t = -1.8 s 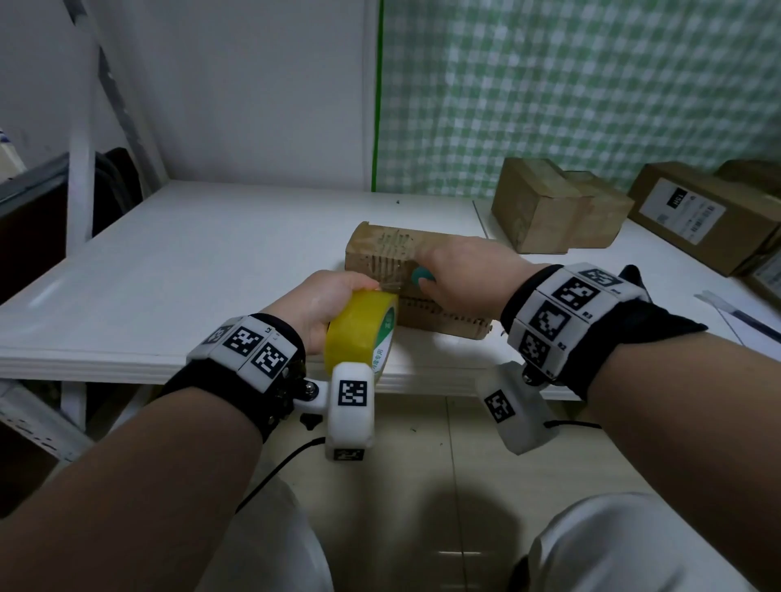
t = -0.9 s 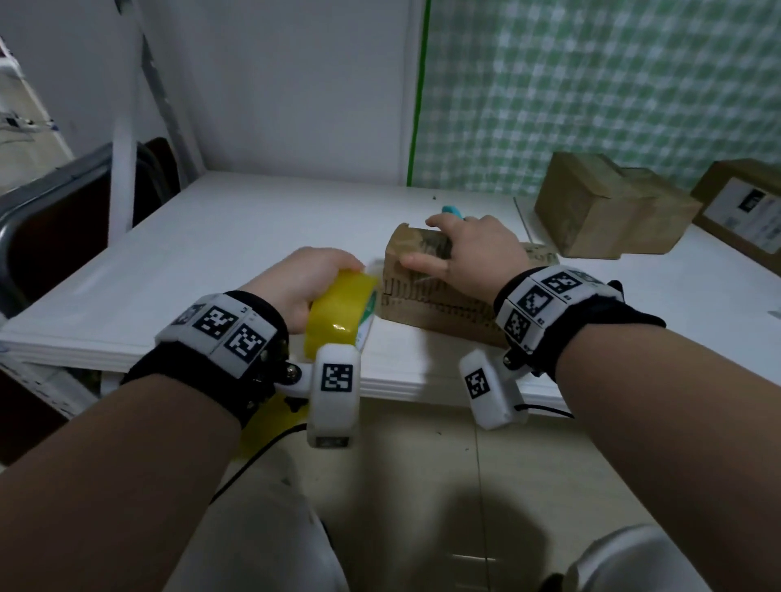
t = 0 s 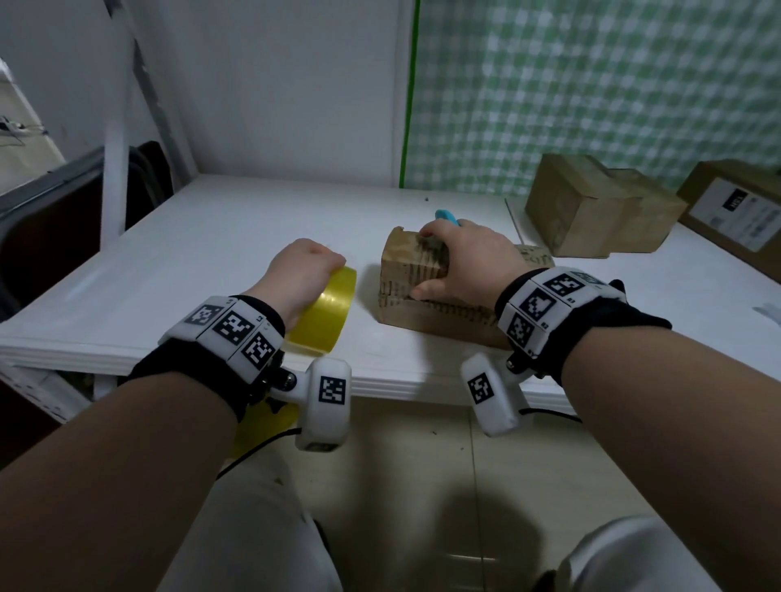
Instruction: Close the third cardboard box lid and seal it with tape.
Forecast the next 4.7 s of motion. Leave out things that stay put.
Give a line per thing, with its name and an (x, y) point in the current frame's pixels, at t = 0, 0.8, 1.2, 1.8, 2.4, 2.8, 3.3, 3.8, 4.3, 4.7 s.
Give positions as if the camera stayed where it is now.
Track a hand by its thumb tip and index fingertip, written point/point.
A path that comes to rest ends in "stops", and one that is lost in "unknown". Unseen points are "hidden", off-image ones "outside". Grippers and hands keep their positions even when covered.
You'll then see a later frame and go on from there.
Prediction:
small brown cardboard box: (454, 284) (454, 284) (454, 284) (454, 284) (458, 289) (480, 293) (485, 294) (488, 316) (481, 321) (479, 321)
yellow tape roll: (323, 311) (336, 346) (336, 349) (344, 335) (307, 322) stops
small blue cutter: (447, 217) (411, 264) (420, 275) (415, 270) (502, 251) (532, 255) (566, 257) (606, 278) (580, 293) hidden
left hand: (343, 253)/(338, 253) (360, 298)/(374, 280) (365, 303)/(360, 234) (362, 293)/(368, 271) (401, 296)/(384, 232) (455, 280)/(456, 243) (467, 287)/(470, 240) (440, 250)/(431, 233) (432, 279)/(418, 248) (434, 288)/(442, 297)
right hand: (408, 289)/(423, 234) (362, 275)/(378, 280) (374, 279)/(386, 288) (373, 265)/(373, 275) (464, 291)/(476, 249) (483, 280)/(499, 255) (527, 244)/(538, 240) (559, 268)/(575, 258) (552, 284)/(563, 267) (556, 289)/(544, 302)

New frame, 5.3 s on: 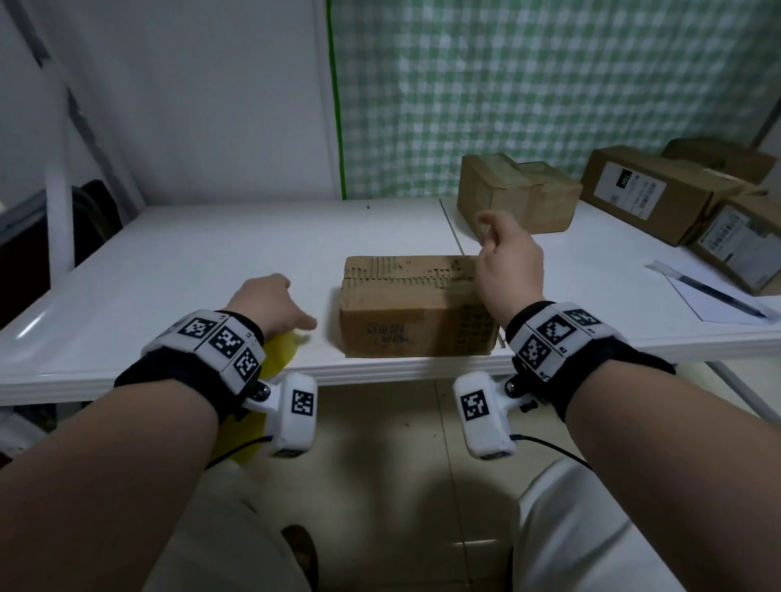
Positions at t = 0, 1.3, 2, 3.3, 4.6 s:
small brown cardboard box: (416, 304) (416, 304) (416, 304) (416, 304) (430, 313)
yellow tape roll: (273, 348) (402, 234) (436, 229) (411, 254) (429, 246)
small blue cutter: hidden (453, 224) (447, 194) (389, 221) (470, 217)
left hand: (311, 320)/(285, 280) (371, 206)/(362, 212) (308, 237)/(308, 233) (334, 316)/(342, 324) (446, 293)/(412, 269)
right hand: (494, 231)/(481, 209) (404, 251)/(427, 217) (460, 200)/(419, 170) (407, 216)/(384, 205) (459, 233)/(453, 208)

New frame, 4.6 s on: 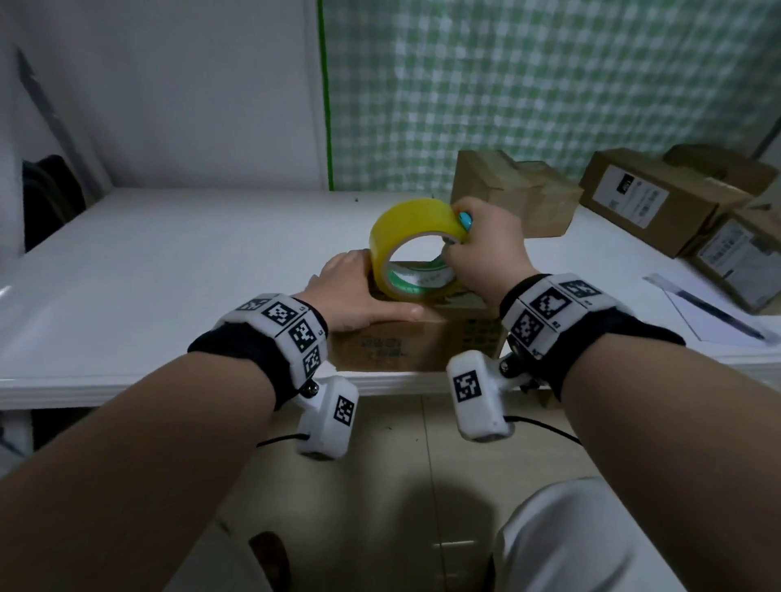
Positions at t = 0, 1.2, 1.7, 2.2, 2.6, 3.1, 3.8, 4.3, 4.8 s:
small brown cardboard box: (417, 320) (418, 318) (417, 315) (410, 314) (411, 313) (408, 311) (369, 284) (318, 272) (337, 267)
yellow tape roll: (419, 250) (531, 248) (545, 298) (537, 310) (535, 311) (536, 312) (476, 213) (325, 139) (305, 102)
small blue cutter: (465, 221) (568, 210) (564, 263) (557, 276) (557, 275) (559, 277) (515, 143) (339, 44) (354, 67)
left hand: (435, 306)/(399, 274) (466, 321)/(440, 274) (468, 321)/(440, 273) (444, 306)/(369, 253) (474, 314)/(413, 266) (493, 333)/(468, 279) (340, 276)/(341, 256) (347, 236)/(280, 165) (349, 214)/(316, 199)
right hand: (453, 239)/(447, 210) (563, 230)/(550, 200) (578, 280)/(552, 260) (570, 290)/(550, 273) (571, 292)/(549, 273) (575, 295)/(553, 278) (466, 168)/(477, 132) (280, 80)/(316, 31) (304, 99)/(339, 56)

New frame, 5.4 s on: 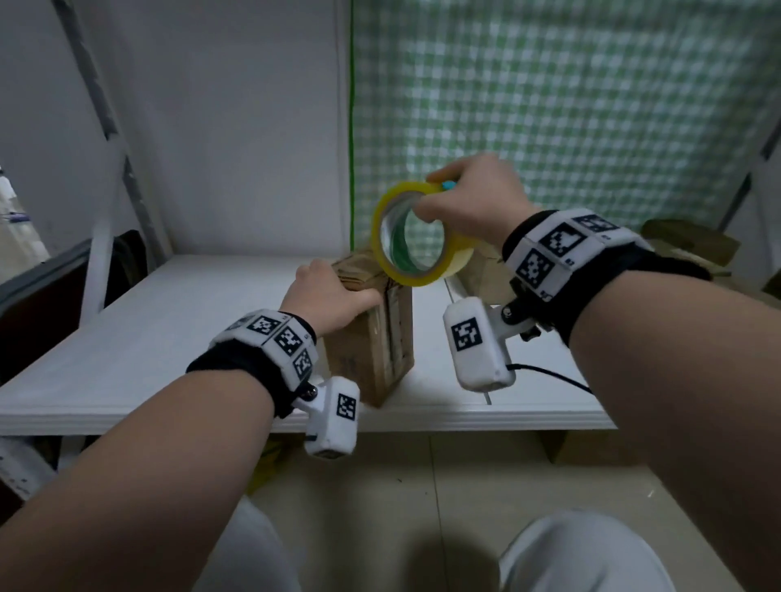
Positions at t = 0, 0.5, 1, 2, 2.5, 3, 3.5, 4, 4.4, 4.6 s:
small brown cardboard box: (371, 327) (374, 330) (401, 343) (407, 370) (417, 365) (415, 365) (389, 367) stops
yellow tape roll: (421, 233) (436, 297) (419, 278) (409, 309) (491, 297) (497, 314) (462, 321) (467, 319) (469, 320) (485, 334)
small blue cutter: (448, 186) (471, 270) (447, 243) (429, 270) (503, 266) (505, 283) (476, 286) (476, 290) (476, 290) (483, 305)
left hand: (386, 296)/(350, 293) (392, 297)/(369, 296) (385, 308)/(374, 336) (384, 365)/(363, 334) (383, 366)/(367, 335) (434, 370)/(401, 330) (416, 380)/(389, 350) (421, 372)/(386, 331) (426, 362)/(398, 332) (420, 365)/(395, 332)
right hand: (415, 208)/(423, 180) (454, 290)/(440, 243) (434, 260)/(427, 225) (436, 287)/(419, 264) (516, 278)/(502, 258) (520, 293)/(500, 275) (487, 298)/(474, 279) (495, 296)/(473, 280) (497, 298)/(475, 282) (502, 309)/(482, 299)

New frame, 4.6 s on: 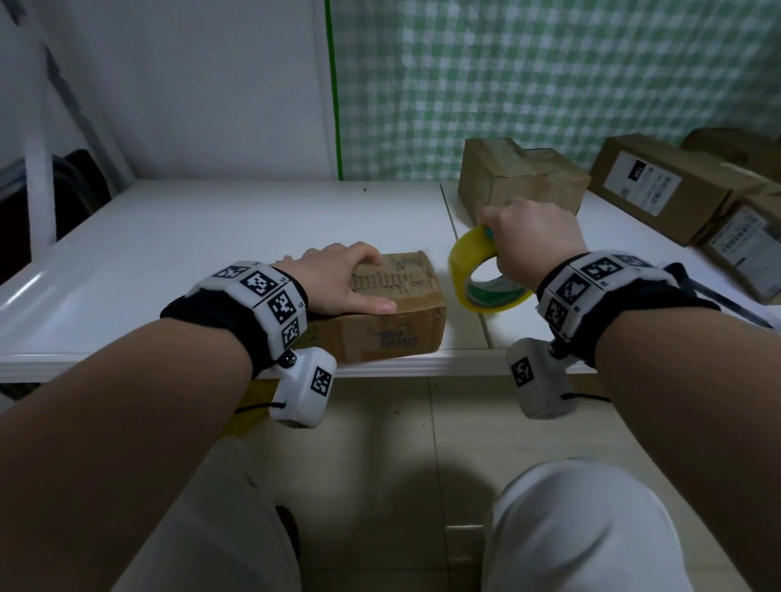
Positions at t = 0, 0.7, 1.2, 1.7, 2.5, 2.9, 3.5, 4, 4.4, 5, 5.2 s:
small brown cardboard box: (375, 306) (366, 308) (361, 314) (357, 301) (362, 282) (365, 284) (366, 281) (354, 290) stops
yellow tape roll: (489, 269) (477, 302) (479, 329) (477, 362) (401, 381) (416, 415) (390, 404) (372, 417) (349, 420) (353, 415) (353, 416)
small blue cutter: (489, 233) hidden hidden (474, 315) (440, 358) (431, 365) (417, 363) (406, 396) (405, 386) (393, 357) (388, 349)
left hand: (408, 308)/(382, 267) (391, 302)/(358, 256) (387, 320)/(321, 270) (433, 343)/(417, 276) (394, 306)/(393, 275) (397, 310)/(395, 269) (402, 328)/(396, 265) (347, 349)/(343, 380) (348, 369)/(356, 365) (358, 366)/(364, 366) (356, 366)/(362, 363)
right hand: (512, 238)/(488, 225) (491, 265)/(474, 263) (488, 283)/(478, 291) (460, 349)/(487, 334) (390, 355)/(394, 366) (382, 368)/(401, 385) (374, 359)/(391, 376) (357, 371)/(365, 384) (363, 365)/(382, 383) (386, 367)/(383, 358) (380, 351)/(379, 347)

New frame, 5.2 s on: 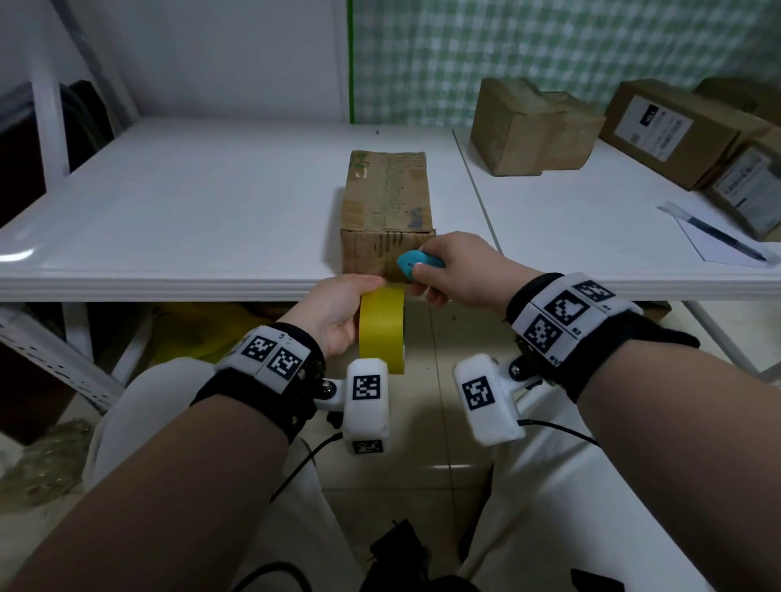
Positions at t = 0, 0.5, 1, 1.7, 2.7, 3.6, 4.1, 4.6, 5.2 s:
small brown cardboard box: (387, 212) (387, 212) (387, 212) (387, 212) (387, 212) (387, 212) (387, 212) (387, 212) (401, 172)
yellow tape roll: (383, 328) (369, 326) (364, 323) (375, 334) (424, 325) (298, 147) (306, 166) stops
small blue cutter: (419, 264) (388, 263) (404, 265) (445, 255) hidden hidden (417, 174) (288, 164) hidden
left hand: (386, 282)/(390, 282) (379, 279)/(389, 278) (382, 278)/(383, 279) (398, 282)/(401, 283) (429, 268)/(430, 238) (298, 172)/(297, 144) (344, 154)/(348, 149) (289, 166)/(286, 157) (387, 182)/(385, 167)
right hand: (412, 263)/(409, 264) (389, 257)/(393, 254) (411, 257)/(410, 254) (424, 266)/(422, 265) (423, 251)/(438, 261) (445, 181)/(437, 187) (400, 179)/(421, 159) (397, 188)/(409, 167) (417, 174)/(422, 186)

